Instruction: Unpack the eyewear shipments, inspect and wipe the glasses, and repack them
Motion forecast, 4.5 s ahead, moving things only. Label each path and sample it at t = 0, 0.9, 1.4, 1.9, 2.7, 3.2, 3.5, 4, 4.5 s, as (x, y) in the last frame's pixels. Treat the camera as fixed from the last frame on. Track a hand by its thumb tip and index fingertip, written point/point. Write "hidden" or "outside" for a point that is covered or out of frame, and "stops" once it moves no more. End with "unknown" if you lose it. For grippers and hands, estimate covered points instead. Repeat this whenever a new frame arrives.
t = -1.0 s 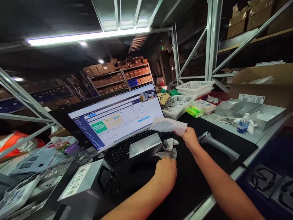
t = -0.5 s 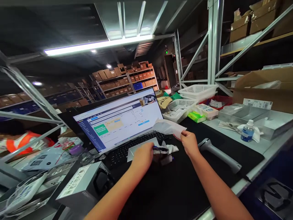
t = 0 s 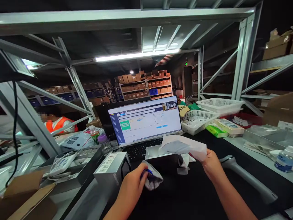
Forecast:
translucent white eyewear bag: (182, 146) (187, 169) hidden hidden (144, 217) (147, 209) (158, 201) (147, 205) (144, 208)
gray pouch with blue drawstring: (153, 177) (140, 180) (137, 181) (129, 187) (126, 186) (129, 185) (129, 190) (130, 180) (134, 178)
left hand: (145, 170)/(148, 170) (140, 199)/(133, 204) (133, 196)/(138, 193) (118, 215)/(126, 202) (125, 214)/(132, 191) (129, 213)/(135, 190) (137, 213)/(140, 191) (131, 208)/(142, 189) (127, 210)/(133, 193)
right hand: (190, 153)/(189, 146) (192, 183)/(193, 171) unknown

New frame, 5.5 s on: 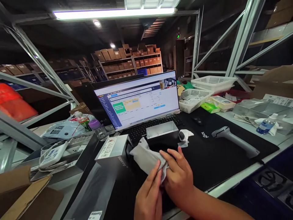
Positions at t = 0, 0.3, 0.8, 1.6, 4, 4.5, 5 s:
translucent white eyewear bag: (161, 169) (153, 179) (154, 172) (162, 184) (170, 175) (175, 190) (176, 178)
gray pouch with blue drawstring: (146, 156) (141, 163) (141, 168) (142, 181) (152, 180) (154, 185) (160, 180)
left hand: (153, 188)/(160, 172) (146, 189)/(151, 175) (147, 195)/(136, 173) (152, 198)/(155, 199) unknown
right hand: (164, 167)/(160, 172) (152, 177)/(151, 179) (152, 170)/(147, 170) (161, 180)/(158, 188) (181, 136)/(182, 134) (174, 142)/(174, 138) (163, 146)/(164, 147)

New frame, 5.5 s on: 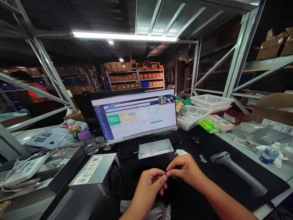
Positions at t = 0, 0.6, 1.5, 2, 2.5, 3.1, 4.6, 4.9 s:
gray pouch with blue drawstring: (156, 212) (155, 204) (155, 206) (150, 207) (144, 213) (141, 214) (157, 202) (153, 205)
left hand: (170, 174)/(168, 178) (167, 174)/(166, 180) (168, 173)/(169, 180) (162, 173)/(165, 181) (162, 188)/(164, 189) (161, 186)/(162, 193) (158, 175)/(159, 181) (162, 174)/(159, 186)
right hand: (164, 173)/(166, 174) (165, 172)/(166, 171) (165, 174)/(166, 171) (166, 164)/(163, 159) (161, 190)/(153, 194) (160, 182)/(156, 173) (166, 185)/(159, 164) (162, 188)/(159, 180)

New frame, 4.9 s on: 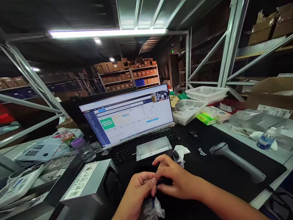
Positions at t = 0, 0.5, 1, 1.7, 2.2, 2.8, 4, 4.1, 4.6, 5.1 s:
gray pouch with blue drawstring: (152, 210) (149, 216) (149, 211) (150, 214) outside (146, 215) outside outside outside outside
left hand: (159, 176)/(157, 188) (159, 180)/(159, 183) (158, 181)/(158, 177) (158, 180)/(153, 175) (160, 182)/(152, 179) (153, 166)/(147, 166) (113, 196)/(117, 186) (119, 192)/(125, 185) (132, 187)/(134, 186) (122, 199)/(124, 186)
right hand: (160, 190)/(156, 183) (158, 186)/(158, 185) (159, 173)/(160, 173) (165, 169)/(162, 162) (162, 180)/(161, 182) (167, 159)/(161, 157) (151, 189)/(153, 191) (143, 188)/(145, 190) (124, 189)/(128, 188) (132, 179)/(132, 180)

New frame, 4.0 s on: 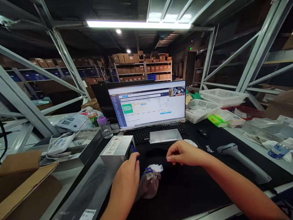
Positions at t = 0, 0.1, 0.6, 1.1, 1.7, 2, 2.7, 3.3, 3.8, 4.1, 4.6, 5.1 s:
gray pouch with blue drawstring: (149, 183) (151, 183) (151, 181) (148, 183) (143, 184) (143, 185) (140, 186) (139, 186) (139, 187) (140, 186) (139, 188) (138, 188)
left hand: (135, 161)/(137, 155) (139, 159)/(143, 157) (153, 156)/(153, 156) (143, 164)/(143, 156) (142, 158)/(143, 165) (142, 159)/(142, 164) (139, 158)/(142, 174) (136, 155)/(142, 159) (138, 157)/(142, 168) (140, 156)/(143, 161) (143, 157)/(144, 162) (141, 157)/(142, 168)
right hand: (167, 161)/(168, 163) (161, 158)/(162, 160) (148, 155)/(149, 155) (153, 151)/(152, 152) (152, 156)/(151, 155) (150, 153)/(149, 153) (147, 150)/(145, 149) (145, 163)/(143, 161) (143, 159)/(142, 159) (146, 155)/(145, 156) (144, 164)/(147, 158) (143, 162)/(142, 158)

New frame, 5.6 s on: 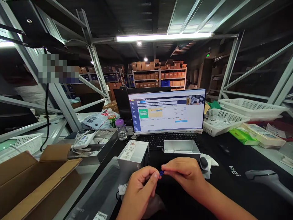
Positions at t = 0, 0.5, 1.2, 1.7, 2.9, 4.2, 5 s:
gray pouch with blue drawstring: (154, 207) (154, 207) (151, 200) (157, 205) (166, 200) (164, 193) (161, 191)
left hand: (160, 170)/(160, 183) (159, 168)/(160, 180) (154, 165)/(152, 177) (163, 188)/(164, 190) (159, 182)/(164, 186) (164, 163)/(163, 164) (163, 163)/(158, 162)
right hand: (165, 172)/(159, 170) (165, 172)/(160, 175) (166, 168)/(164, 172) (163, 187)/(160, 193) (164, 176)/(161, 166) (170, 156)/(170, 159) (167, 158)/(167, 160)

